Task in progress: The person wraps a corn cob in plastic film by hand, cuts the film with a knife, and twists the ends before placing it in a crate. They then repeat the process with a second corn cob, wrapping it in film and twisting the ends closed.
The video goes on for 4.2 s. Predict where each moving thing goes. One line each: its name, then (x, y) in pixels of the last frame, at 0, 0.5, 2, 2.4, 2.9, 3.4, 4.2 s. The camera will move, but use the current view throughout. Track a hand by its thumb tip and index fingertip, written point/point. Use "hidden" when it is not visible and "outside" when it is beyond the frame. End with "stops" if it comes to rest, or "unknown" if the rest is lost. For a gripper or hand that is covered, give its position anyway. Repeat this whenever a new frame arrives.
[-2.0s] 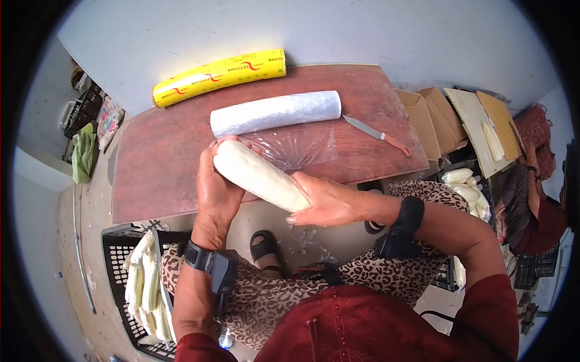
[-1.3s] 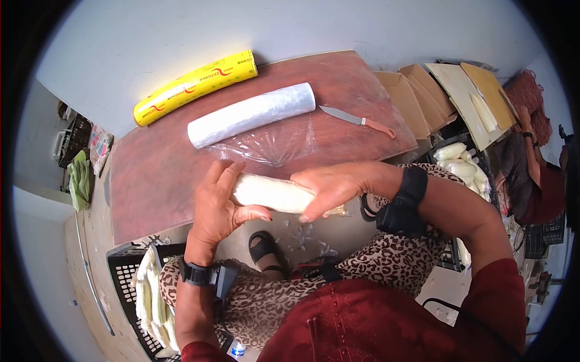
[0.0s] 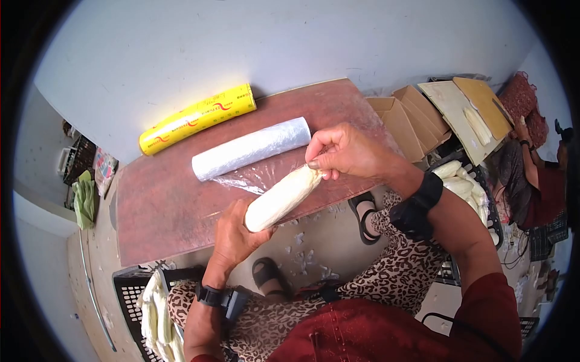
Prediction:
film-wrapped pale corn cob: (283, 197) (279, 191) (271, 190) (274, 194) (279, 207) (276, 186) (272, 188)
left hand: (271, 228)/(257, 203) (275, 230)/(262, 205) (262, 223)/(241, 199) (273, 234)/(263, 213) (271, 245)/(276, 228) (276, 227)/(261, 203) (228, 194)/(254, 193)
right hand: (311, 165)/(308, 164) (313, 134)/(312, 133) (307, 150)/(305, 147) (311, 159)/(295, 151) (314, 155)/(310, 151) (309, 141)/(310, 146) (303, 130)/(301, 138)

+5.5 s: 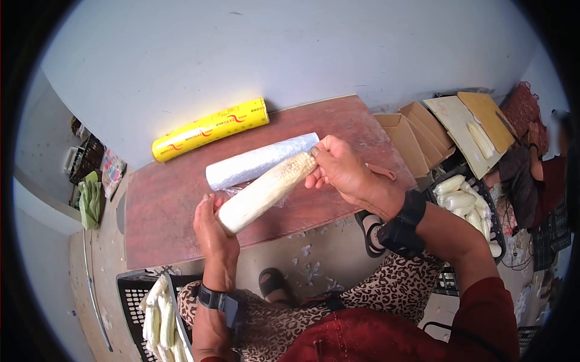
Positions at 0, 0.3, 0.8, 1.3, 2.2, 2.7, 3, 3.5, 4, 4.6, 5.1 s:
film-wrapped pale corn cob: (266, 193) (281, 193) (268, 187) (278, 189) (280, 187) (276, 179) (270, 183) (272, 185) (264, 184) (269, 191) (265, 183)
left hand: (205, 196)/(212, 195) (240, 197)/(258, 204) (225, 205)/(200, 187) (224, 192)/(249, 196) (233, 194)/(258, 199) (217, 197)/(227, 189) (208, 195)/(223, 192) (233, 198)/(251, 195) (223, 198)/(239, 195) (233, 200)/(251, 202) (218, 194)/(235, 195)
right hand: (312, 149)/(310, 155) (317, 141)/(316, 149) (321, 140)/(321, 147) (318, 142)/(319, 147) (316, 137)/(316, 143) (325, 133)/(322, 133) (321, 140)/(314, 141) (316, 146)/(311, 141) (308, 168)/(303, 146) (312, 163)/(319, 154) (312, 175)/(311, 151)

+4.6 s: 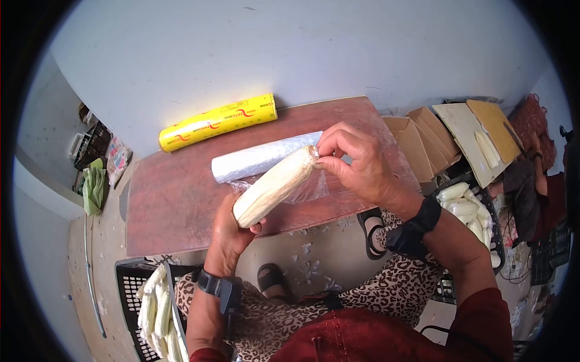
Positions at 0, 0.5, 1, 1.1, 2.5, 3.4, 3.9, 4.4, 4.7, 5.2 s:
film-wrapped pale corn cob: (275, 186) (271, 177) (272, 177) (268, 181) (157, 213) (164, 322) (176, 327) (167, 336) hidden hidden
left hand: (237, 193)/(256, 195) (223, 185)/(240, 188) (224, 193)/(228, 184) (230, 196)/(224, 178) (198, 252)/(171, 216) (178, 334)/(165, 325) (185, 349)/(176, 339) (154, 313)/(150, 305) (194, 280)/(183, 260) outside
right hand: (319, 161)/(327, 152) (318, 172)/(319, 149) (316, 148)/(317, 145) (318, 146)/(320, 145) (253, 200)/(249, 172) (258, 219)/(255, 214) (263, 223)/(258, 215) (273, 227)/(271, 221) (308, 215)/(304, 205) (346, 169)/(346, 160)

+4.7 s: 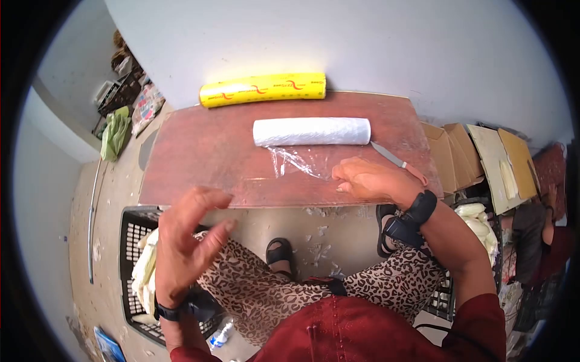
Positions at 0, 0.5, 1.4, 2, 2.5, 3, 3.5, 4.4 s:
pale corn cob in husk: (506, 178) (506, 178) (506, 178) (506, 178) (503, 174) (501, 177) (483, 156) (307, 141)
left hand: (232, 223)/(227, 199) (439, 331)/(470, 355) (357, 251)/(372, 228) (276, 186)/(271, 179) (269, 179)/(265, 178) (270, 178)/(265, 178) (269, 187)/(265, 185) (275, 171)/(273, 171)
right hand: (343, 190)/(340, 180) (383, 157)/(384, 150) (414, 160)/(414, 152) (492, 181)/(501, 178) (501, 185)/(514, 183) (496, 185)/(508, 186) (490, 165)/(485, 164) (322, 154)/(325, 142)

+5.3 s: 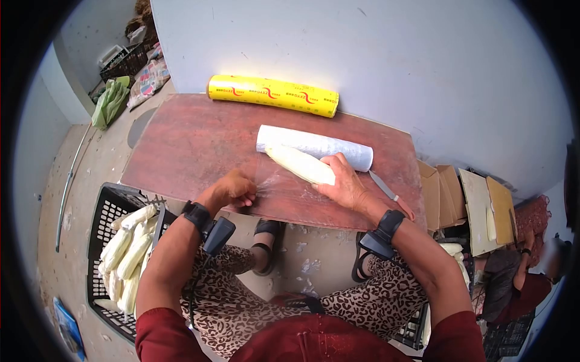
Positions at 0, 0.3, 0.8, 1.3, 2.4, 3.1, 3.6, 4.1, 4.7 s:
pale corn cob in husk: (304, 166) (301, 169) (300, 182) (301, 180) (306, 179) (306, 191) (299, 197) (304, 196) (306, 194)
white roll of clear plastic film: (314, 147) (314, 147) (314, 147) (314, 147) (314, 147) (314, 160) (317, 165) (317, 165) (312, 166)
left hand: (254, 190)/(253, 192) (252, 190)/(251, 193) (250, 191)/(250, 194) (255, 170)/(260, 174) (297, 184)/(299, 168) (290, 183)/(280, 186) (273, 181)/(263, 182) (313, 219)/(319, 187) (313, 213)/(309, 188)
right hand: (316, 187)/(322, 163) (315, 190)/(319, 165) (318, 201)/(316, 175) (318, 200)/(319, 170) (321, 194)/(317, 172) (325, 200)/(319, 184) (318, 210)/(317, 195) (319, 207)/(318, 195) (337, 183)/(335, 161)

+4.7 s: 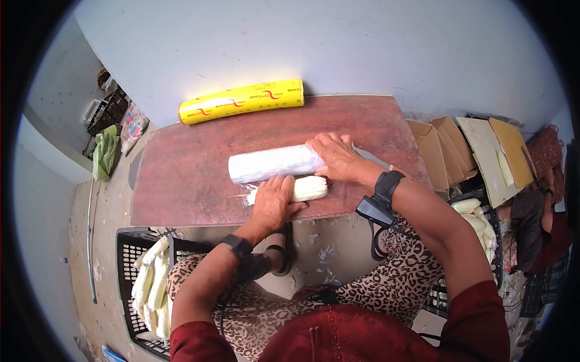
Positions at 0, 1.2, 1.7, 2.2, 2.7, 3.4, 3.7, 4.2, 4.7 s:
white roll of clear plastic film: (290, 161) (290, 131) (288, 137) stops
right hand: (319, 171)/(311, 149) (312, 158)/(306, 139) (333, 206)/(330, 174) (337, 195)/(338, 194) (350, 179)/(354, 182) (343, 202)/(345, 196) (351, 201)/(344, 191) (339, 206)/(345, 198) (343, 198)/(347, 191)

